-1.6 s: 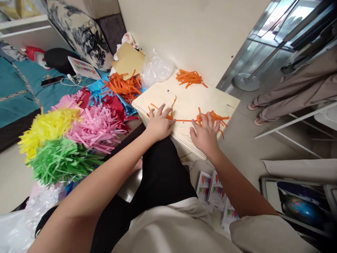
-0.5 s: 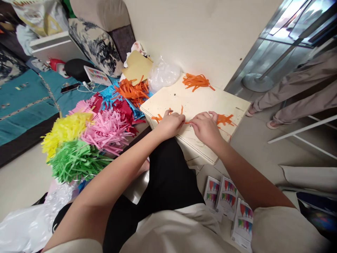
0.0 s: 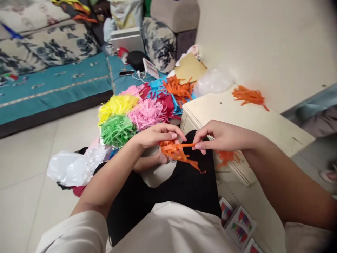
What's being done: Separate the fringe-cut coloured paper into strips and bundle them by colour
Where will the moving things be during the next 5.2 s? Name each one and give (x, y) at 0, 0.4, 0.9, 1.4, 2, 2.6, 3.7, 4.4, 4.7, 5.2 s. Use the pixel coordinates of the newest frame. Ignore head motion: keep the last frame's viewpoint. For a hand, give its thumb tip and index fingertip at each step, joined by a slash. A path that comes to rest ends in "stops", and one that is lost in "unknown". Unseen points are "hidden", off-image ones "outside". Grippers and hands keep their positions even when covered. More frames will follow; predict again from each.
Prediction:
orange fringed paper tassel: (187, 145) (156, 128) (152, 125) (152, 125) (152, 127) (150, 128) (154, 143) (150, 143) (152, 142) (154, 139)
left hand: (183, 138)/(184, 142) (153, 132)/(155, 130) (145, 129)/(150, 124) (143, 131)/(147, 125) (143, 124)/(144, 128) (135, 126)/(134, 129) (147, 129)/(150, 129) (150, 130)/(151, 130) (149, 129)/(148, 130) (152, 131)/(152, 132)
right hand: (192, 151)/(197, 154) (158, 133)/(165, 132) (155, 126)/(156, 129) (157, 123)/(156, 125) (158, 124)/(157, 127) (158, 128)/(158, 131) (143, 131)/(151, 126) (142, 132)/(149, 127) (144, 128)/(153, 125) (146, 125)/(152, 122)

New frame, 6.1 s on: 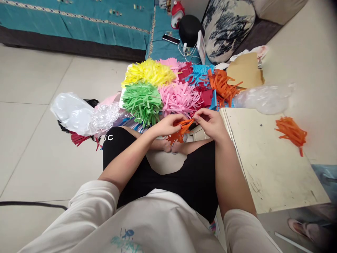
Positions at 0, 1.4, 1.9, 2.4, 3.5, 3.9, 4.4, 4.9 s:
orange fringed paper tassel: (183, 127) (193, 123) (189, 125) (184, 133) (188, 131) (189, 132) (191, 132) (189, 136)
left hand: (180, 128)/(188, 125) (185, 127)/(184, 122) (189, 136)/(190, 132) (192, 128)/(192, 125) (189, 129)/(191, 130) (189, 130)/(194, 130) (195, 127)/(194, 131) (194, 127)/(195, 133)
right hand: (190, 118)/(194, 119) (203, 111)/(204, 115) (200, 112)/(202, 116) (189, 123)/(193, 123) (189, 119)/(193, 122) (191, 118)/(196, 120) stops

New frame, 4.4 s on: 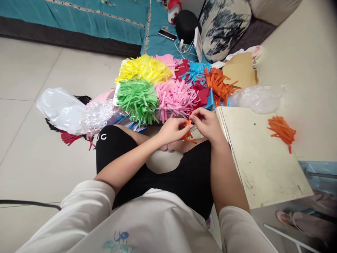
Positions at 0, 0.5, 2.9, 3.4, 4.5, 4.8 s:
orange fringed paper tassel: (188, 131) (186, 134) (190, 140) (188, 140) (182, 138) (183, 130)
left hand: (192, 125)/(190, 130) (191, 125)/(191, 131) (194, 132)/(187, 137) (197, 129)/(191, 134) (188, 129)/(187, 134) (190, 131)/(190, 131)
right hand: (186, 116)/(191, 119) (187, 115)/(192, 118) (277, 99)/(271, 99) (235, 101)/(232, 104) (189, 127)/(191, 125) (189, 126)/(192, 128)

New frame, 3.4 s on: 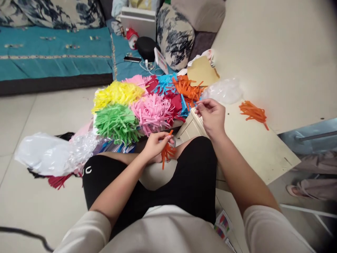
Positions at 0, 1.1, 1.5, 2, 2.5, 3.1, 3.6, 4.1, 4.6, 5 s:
orange fringed paper tassel: (167, 149) (166, 147) (166, 139) (168, 137) (168, 140) (169, 139) (213, 125) (254, 113) stops
left hand: (174, 136)/(173, 140) (167, 137)/(169, 141) (169, 138)/(170, 138) (168, 138)/(167, 140) (169, 139)/(168, 141) (153, 128)/(157, 130) (158, 128)/(158, 131) (162, 132)/(162, 134) (149, 129)/(147, 130) (125, 104)/(129, 101)
right hand: (195, 103)/(197, 105) (166, 135)/(169, 132) (165, 135)/(171, 135) (169, 132)/(172, 128) (168, 132)/(174, 133) (176, 130)/(179, 129) unknown

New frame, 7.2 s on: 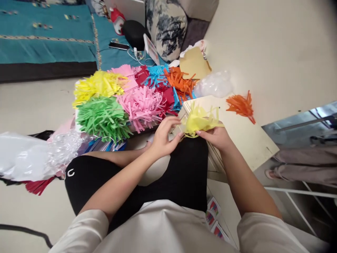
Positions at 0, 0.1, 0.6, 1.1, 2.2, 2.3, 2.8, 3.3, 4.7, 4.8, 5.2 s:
yellow fringed paper sheet: (199, 122) (203, 129) (224, 140) (222, 146) (228, 140) (227, 138) (227, 142) (233, 141) (224, 133) (223, 132) (225, 130)
left hand: (185, 135)/(185, 127) (197, 137)/(195, 121) (211, 137)/(215, 129) (214, 133)/(214, 128) (211, 124)/(223, 119) (208, 125)/(221, 119) (221, 133)/(228, 124) (227, 137)/(230, 134) (213, 137)/(220, 131) (212, 135)/(215, 130) (214, 135)/(212, 135)
right hand: (193, 132)/(194, 126) (197, 138)/(199, 133) (216, 144)/(221, 144) (253, 151)/(254, 150) (235, 131)/(242, 131) (234, 130)/(240, 131) (234, 135)/(232, 132) (227, 139)/(232, 139) (223, 135)/(227, 131) (227, 137)/(229, 132) (236, 133)/(232, 123)

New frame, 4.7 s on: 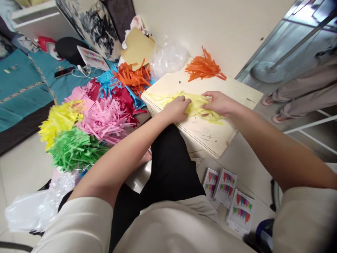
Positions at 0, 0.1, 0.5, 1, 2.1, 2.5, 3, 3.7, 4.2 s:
yellow fringed paper sheet: (195, 105) (195, 105) (192, 102) (187, 101) (192, 112) stops
left hand: (185, 115)/(190, 105) (183, 114)/(186, 106) (186, 113)/(185, 113) (161, 108)/(159, 108) (183, 118)/(187, 114) (184, 115)/(183, 118) (181, 109)/(181, 112) (182, 108)/(185, 107) (183, 107)/(183, 108)
right hand: (194, 108)/(197, 101) (201, 107)/(202, 101) (202, 100)/(196, 91) (196, 111)/(191, 113) (198, 117)/(198, 122) (196, 111)/(204, 115) (198, 110)/(204, 114) (200, 109)/(201, 113) (200, 108)/(202, 113)

